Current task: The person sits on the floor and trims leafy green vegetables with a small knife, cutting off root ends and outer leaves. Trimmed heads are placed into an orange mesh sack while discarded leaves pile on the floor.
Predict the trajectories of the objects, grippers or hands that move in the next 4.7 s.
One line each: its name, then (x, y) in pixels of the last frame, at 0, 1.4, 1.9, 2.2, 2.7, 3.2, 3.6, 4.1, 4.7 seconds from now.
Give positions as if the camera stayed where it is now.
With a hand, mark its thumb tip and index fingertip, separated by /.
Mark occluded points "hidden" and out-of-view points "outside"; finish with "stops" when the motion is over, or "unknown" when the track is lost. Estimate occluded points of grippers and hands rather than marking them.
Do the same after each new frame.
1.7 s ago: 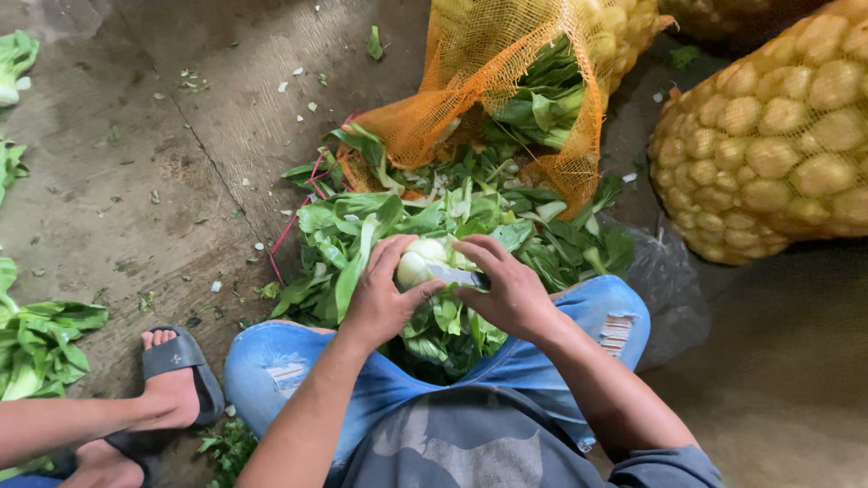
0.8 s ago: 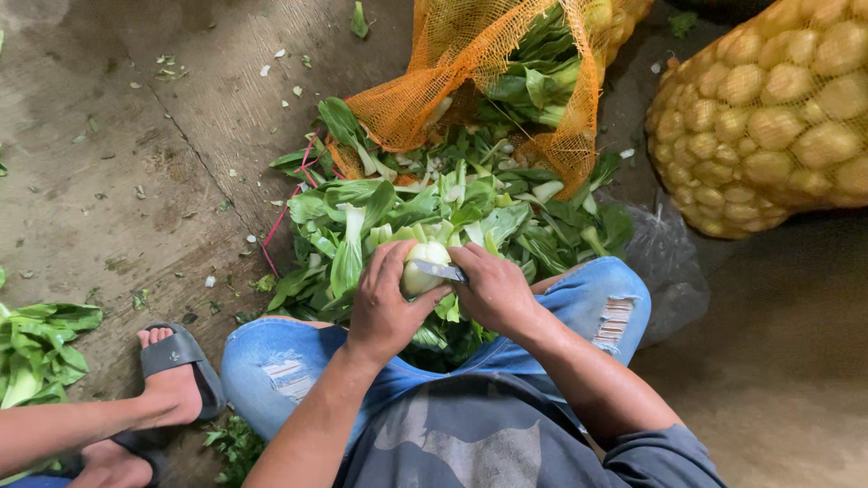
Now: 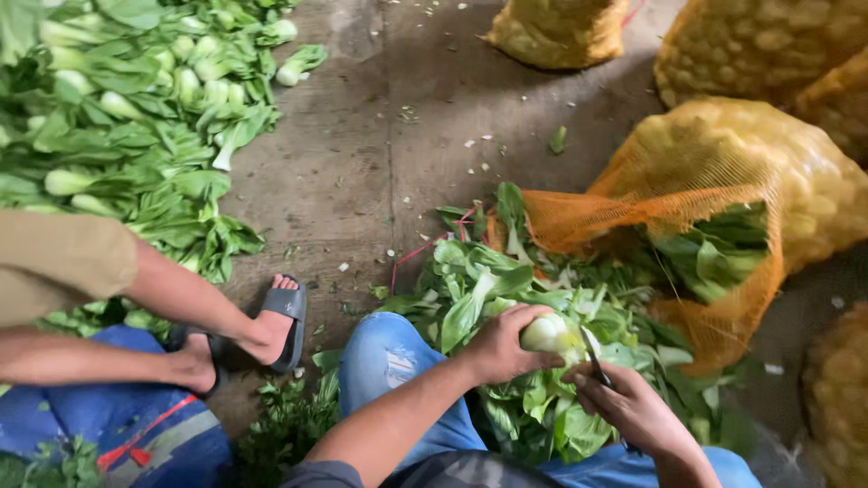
small knife: (594, 361) (709, 296) (682, 261) (696, 264) (833, 278) (640, 422) (609, 383) (567, 382) (584, 372)
bok choy head: hidden (742, 271) (747, 258) (738, 258) (743, 230) (568, 301) (541, 316) (559, 348) (565, 369)
right hand: (582, 379)/(569, 379) (703, 315)/(705, 308) (703, 263)/(705, 238) (723, 277)/(719, 259) (779, 256)/(794, 244) (665, 356)/(660, 356) (617, 391)/(615, 359) (594, 396)/(593, 363) (616, 377)/(616, 361)

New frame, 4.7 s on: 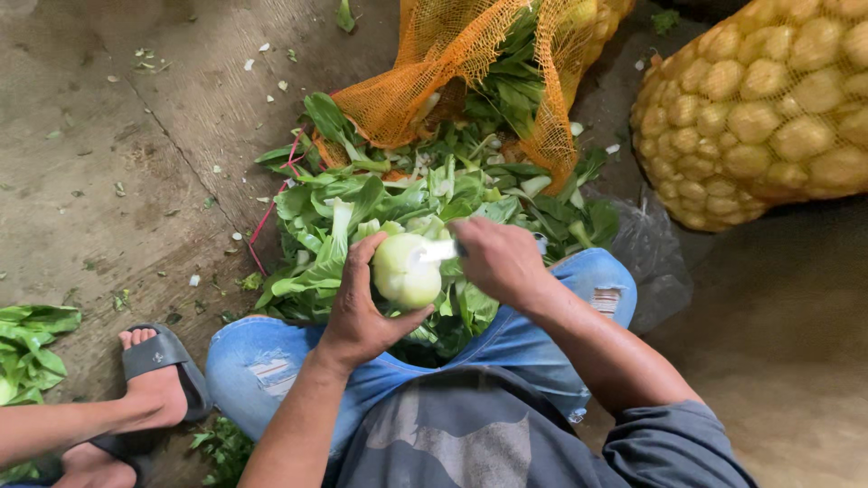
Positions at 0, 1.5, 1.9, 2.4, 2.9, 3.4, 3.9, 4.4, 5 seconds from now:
small knife: (442, 251) (484, 214) (419, 270) (424, 260) (503, 222) (417, 269) (427, 256) hidden hidden
bok choy head: (407, 270) (393, 236) (408, 253) (407, 258) (385, 260) (382, 264) (385, 269) (368, 263) (100, 332)
left hand: (429, 309)/(381, 236) (431, 272)/(376, 206) (435, 276)/(383, 223) (432, 283)/(384, 231) (418, 282)/(361, 229) (409, 278)/(358, 234) (407, 280)/(359, 239) (401, 274)/(345, 230) (14, 349)/(14, 340)
right hand: (470, 239)/(464, 225) (475, 233)/(461, 200) (453, 267)/(440, 233) (461, 248)/(450, 223) (503, 235)/(506, 232) (444, 274)/(428, 247) (449, 260)/(435, 238) (386, 220)/(380, 206) (448, 183)/(454, 183)

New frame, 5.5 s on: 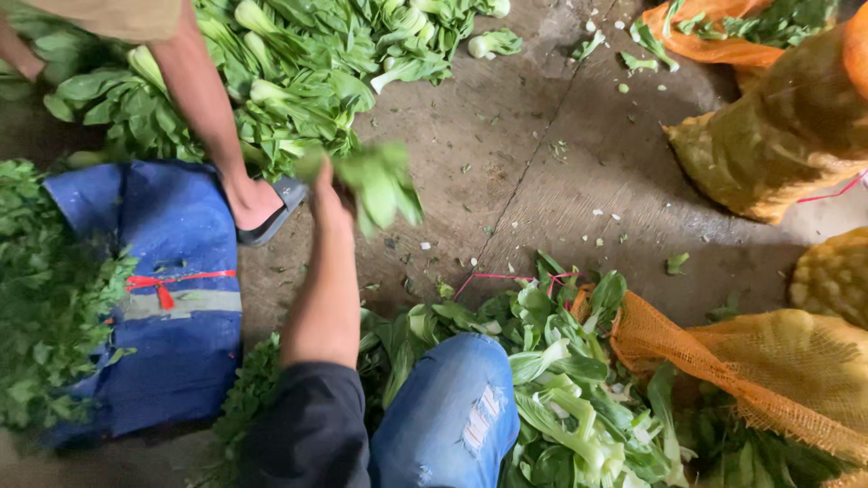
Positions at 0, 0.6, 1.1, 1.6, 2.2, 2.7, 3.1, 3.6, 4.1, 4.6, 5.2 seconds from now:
small knife: hidden outside (730, 460) (720, 484) outside outside outside outside outside outside outside
bok choy head: hidden hidden hidden hidden outside (621, 485) (644, 446) (637, 413) (674, 479) outside outside
left hand: (322, 147)/(325, 143) (558, 335)/(565, 301) (557, 400)/(567, 372) (573, 418)/(586, 392) (605, 484)/(631, 430) outside/(581, 483) (609, 463)/(621, 403) (639, 443)/(650, 370) outside/(688, 445) outside/(677, 472) outside
right hand: (642, 434)/(646, 446) outside (733, 472)/(779, 475) outside outside outside outside outside outside outside outside

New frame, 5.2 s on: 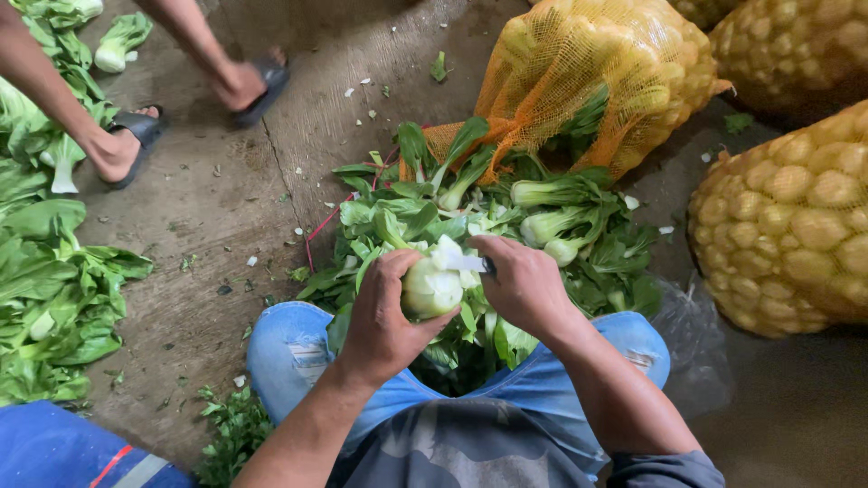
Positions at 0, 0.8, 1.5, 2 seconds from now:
small knife: (467, 263) (466, 281) (510, 232) (516, 226)
bok choy head: (433, 283) (419, 256) (382, 229) (300, 243)
left hand: (455, 309)/(416, 255) (443, 277)/(402, 225) (402, 262)/(370, 201) (233, 210)/(259, 179)
right hand: (483, 269)/(472, 239) (437, 275)/(450, 233) (482, 254)/(484, 212) (523, 246)/(521, 212)

